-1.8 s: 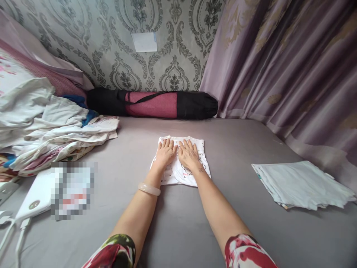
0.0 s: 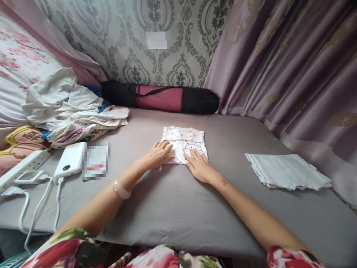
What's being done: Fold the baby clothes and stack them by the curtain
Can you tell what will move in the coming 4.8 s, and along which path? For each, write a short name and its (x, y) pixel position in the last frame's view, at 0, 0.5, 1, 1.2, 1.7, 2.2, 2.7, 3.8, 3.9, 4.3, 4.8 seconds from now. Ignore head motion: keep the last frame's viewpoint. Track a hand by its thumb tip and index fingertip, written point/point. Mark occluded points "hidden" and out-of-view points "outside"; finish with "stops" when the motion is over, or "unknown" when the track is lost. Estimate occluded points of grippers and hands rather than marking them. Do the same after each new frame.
left hand: (173, 156)/(174, 146) (166, 163)/(165, 167) (168, 155)/(168, 156) (169, 151)/(170, 153) (158, 159)/(171, 158) (159, 160)/(167, 159) (164, 140)/(170, 137) (161, 133)/(162, 134) (159, 133)/(159, 132) (177, 135)/(179, 137) (180, 141)/(180, 137)
right hand: (187, 163)/(184, 155) (205, 168)/(195, 168) (199, 161)/(194, 159) (196, 158)/(193, 157) (208, 164)/(191, 158) (206, 164)/(195, 163) (199, 138)/(194, 135) (206, 136)/(204, 137) (208, 136)/(205, 136) (185, 138)/(182, 136) (183, 143)/(181, 136)

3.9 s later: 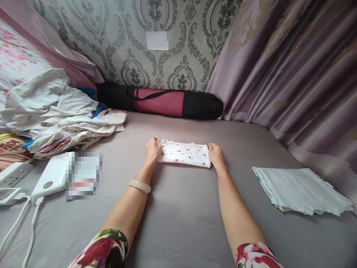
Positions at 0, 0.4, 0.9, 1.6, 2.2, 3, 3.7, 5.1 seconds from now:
left hand: (158, 141)/(158, 140) (177, 146)/(180, 147) (180, 151)/(180, 145) (174, 148)/(169, 141) (169, 147)/(165, 140) (174, 149)/(170, 142) (181, 150)/(179, 144) (158, 131)/(162, 135)
right hand: (211, 146)/(208, 145) (186, 149)/(183, 145) (183, 154)/(181, 145) (190, 151)/(193, 144) unknown

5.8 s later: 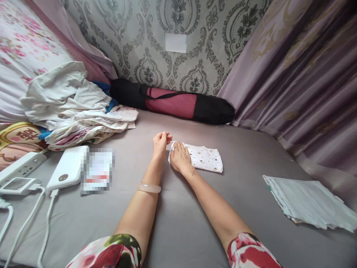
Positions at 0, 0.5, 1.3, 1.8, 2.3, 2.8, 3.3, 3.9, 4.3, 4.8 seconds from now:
white patterned baby garment: (195, 157) (196, 157) (196, 157) (195, 157) (195, 157) (195, 156) (195, 156) (195, 156) (200, 150) (201, 164)
left hand: (166, 130)/(169, 134) (170, 132)/(173, 135) (183, 151)/(186, 148) (190, 153)/(189, 148) (191, 153)/(190, 148) (188, 151)/(185, 145) (181, 148)/(182, 146) (181, 148)/(180, 145) (188, 141)/(183, 139) (177, 163)/(182, 164)
right hand: (172, 150)/(175, 143) (170, 151)/(171, 143) (187, 155)/(186, 147) (193, 155)/(193, 147) (199, 154)/(201, 148) (205, 154)/(209, 148) (213, 153)/(208, 150) (213, 153)/(211, 149) (223, 147)/(219, 144) (230, 172)/(221, 173)

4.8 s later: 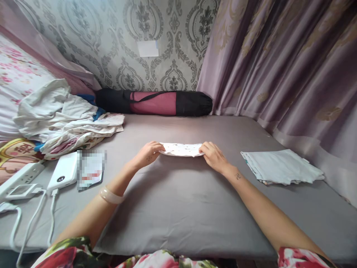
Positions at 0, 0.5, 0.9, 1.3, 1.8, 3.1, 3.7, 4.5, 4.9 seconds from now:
left hand: (159, 152)/(166, 152) (156, 162)/(165, 161) (176, 152)/(177, 146) (177, 153)/(176, 146) (172, 152)/(169, 146) (172, 151)/(171, 144) (177, 153)/(175, 145) (166, 142)/(168, 141) (157, 138)/(160, 139)
right hand: (206, 152)/(200, 154) (202, 160)/(196, 162) (179, 152)/(177, 146) (179, 154)/(178, 146) (185, 153)/(188, 145) (189, 151)/(191, 143) (184, 152)/(186, 144) (172, 151)/(174, 143) (170, 151)/(173, 144)

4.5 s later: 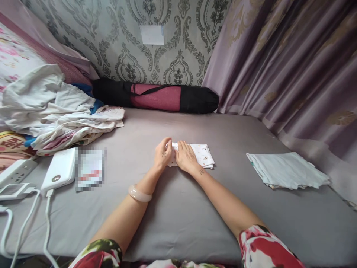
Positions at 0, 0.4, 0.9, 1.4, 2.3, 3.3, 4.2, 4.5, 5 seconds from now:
left hand: (171, 141)/(173, 139) (162, 137)/(165, 137) (149, 135)/(155, 138) (149, 135)/(155, 138) (177, 151)/(178, 145) (178, 151)/(176, 144) (165, 147)/(160, 145) (166, 150)/(161, 153) (170, 150)/(162, 152)
right hand: (177, 150)/(179, 142) (174, 151)/(177, 142) (165, 149)/(169, 141) (158, 151)/(162, 141) (181, 152)/(182, 144) (191, 151)/(195, 143) (210, 148)/(208, 145) (206, 151)/(207, 155) (204, 156)/(204, 156)

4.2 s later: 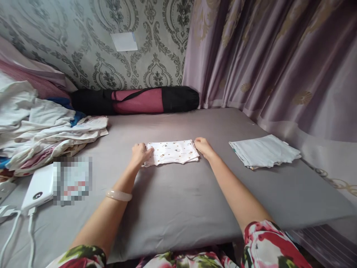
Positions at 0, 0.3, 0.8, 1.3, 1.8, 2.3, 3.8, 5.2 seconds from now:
white patterned baby garment: (171, 153) (171, 153) (170, 153) (189, 149) (267, 144) (278, 144) (263, 150) (239, 145)
left hand: (152, 148)/(147, 147) (152, 150)/(148, 154) (155, 150)/(148, 152) (176, 137)/(169, 140) (245, 139)/(237, 142) (260, 145)/(251, 147) (246, 160)/(243, 160) (185, 156)/(184, 159)
right hand: (194, 142)/(193, 140) (191, 146)/(193, 149) (190, 151)/(190, 150) (207, 148)/(209, 149) (286, 143)/(281, 141) (295, 137)/(291, 134) (280, 147)/(285, 149) (194, 136)/(194, 133)

